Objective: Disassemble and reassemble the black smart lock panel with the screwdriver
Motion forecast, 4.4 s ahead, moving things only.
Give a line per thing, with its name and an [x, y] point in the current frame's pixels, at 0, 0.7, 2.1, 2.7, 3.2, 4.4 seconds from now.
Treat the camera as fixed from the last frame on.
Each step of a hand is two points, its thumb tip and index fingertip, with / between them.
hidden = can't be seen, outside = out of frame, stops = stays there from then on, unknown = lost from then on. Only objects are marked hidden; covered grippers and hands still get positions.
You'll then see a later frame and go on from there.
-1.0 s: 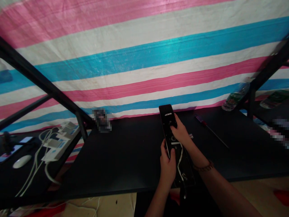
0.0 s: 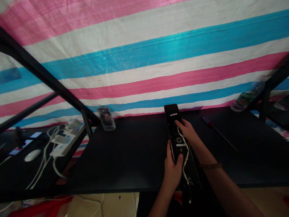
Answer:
screwdriver with purple and red handle: [215, 128] [215, 128] [215, 128] [209, 124] [219, 121] [220, 146]
left hand: [179, 152]/[170, 140] [181, 154]/[170, 141] [180, 156]/[170, 141] [175, 157]/[171, 146] [146, 142]/[146, 138] [173, 153]/[170, 151]
right hand: [175, 121]/[174, 121] [175, 128]/[176, 124] [177, 129]/[178, 121] [205, 124]/[210, 120] [214, 121]/[215, 118] [216, 146]/[213, 144]

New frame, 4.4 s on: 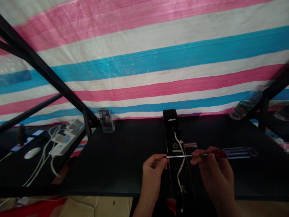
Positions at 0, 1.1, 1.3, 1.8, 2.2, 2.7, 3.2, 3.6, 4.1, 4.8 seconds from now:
screwdriver with purple and red handle: [212, 154] [221, 169] [220, 185] [216, 172] [198, 167] [214, 170] [234, 135] [198, 100] [192, 98] [195, 97]
small black screw: [166, 157] [163, 164] [159, 165] [158, 164] [158, 171] [164, 159] [181, 117] [176, 109] stops
left hand: [168, 158]/[166, 156] [161, 164]/[160, 164] [158, 164]/[157, 165] [156, 165]/[155, 166] [156, 172]/[153, 172] [161, 157]/[158, 155] [172, 150]/[170, 147] [173, 158]/[168, 147] stops
right hand: [209, 154]/[207, 152] [213, 168]/[211, 167] [208, 181]/[207, 180] [207, 170]/[204, 170] [198, 165]/[197, 163] [212, 169]/[210, 167] [219, 129]/[216, 129] [190, 97]/[186, 103] [184, 96]/[183, 101] [185, 96]/[184, 101]

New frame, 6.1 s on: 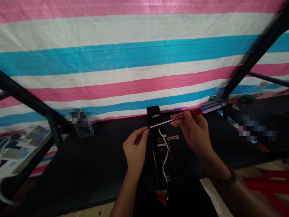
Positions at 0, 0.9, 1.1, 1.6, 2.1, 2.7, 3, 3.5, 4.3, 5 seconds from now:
screwdriver with purple and red handle: [190, 114] [189, 119] [187, 118] [181, 93] [172, 92] [165, 89] [163, 89] [160, 88] [164, 91] [203, 130]
small black screw: [149, 128] [151, 134] [149, 135] [158, 106] [158, 106] hidden hidden hidden hidden hidden
left hand: [147, 131]/[147, 128] [149, 136]/[151, 135] [148, 138]/[149, 137] [151, 141]/[146, 134] [156, 149]/[151, 141] [156, 149]/[151, 141] [156, 148]/[151, 141] [156, 149]/[152, 141] [156, 150]/[152, 141] [92, 122]/[82, 119]
right hand: [185, 111]/[180, 116] [179, 118]/[177, 122] [179, 118]/[177, 121] [172, 92]/[170, 98] [164, 92]/[165, 96] [158, 93]/[160, 96] [155, 95]/[158, 95] [156, 96]/[157, 95] [155, 96]/[159, 97] [198, 124]/[195, 132]

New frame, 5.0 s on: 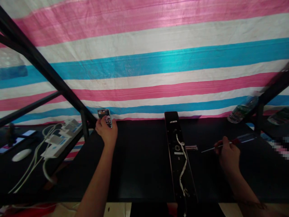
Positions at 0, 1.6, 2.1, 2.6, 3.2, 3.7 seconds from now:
screwdriver with purple and red handle: [229, 143] [223, 147] stops
left hand: [115, 121]/[107, 117] [114, 121]/[99, 116] unknown
right hand: [223, 135]/[218, 144] [216, 138]/[215, 147] [216, 139]/[215, 148] [215, 140]/[215, 148] [215, 140]/[215, 148] [216, 143]/[214, 148]

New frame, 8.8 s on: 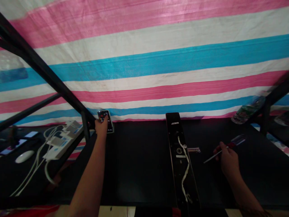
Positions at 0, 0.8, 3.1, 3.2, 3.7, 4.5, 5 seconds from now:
left hand: [107, 116]/[103, 119] [104, 123]/[99, 120] unknown

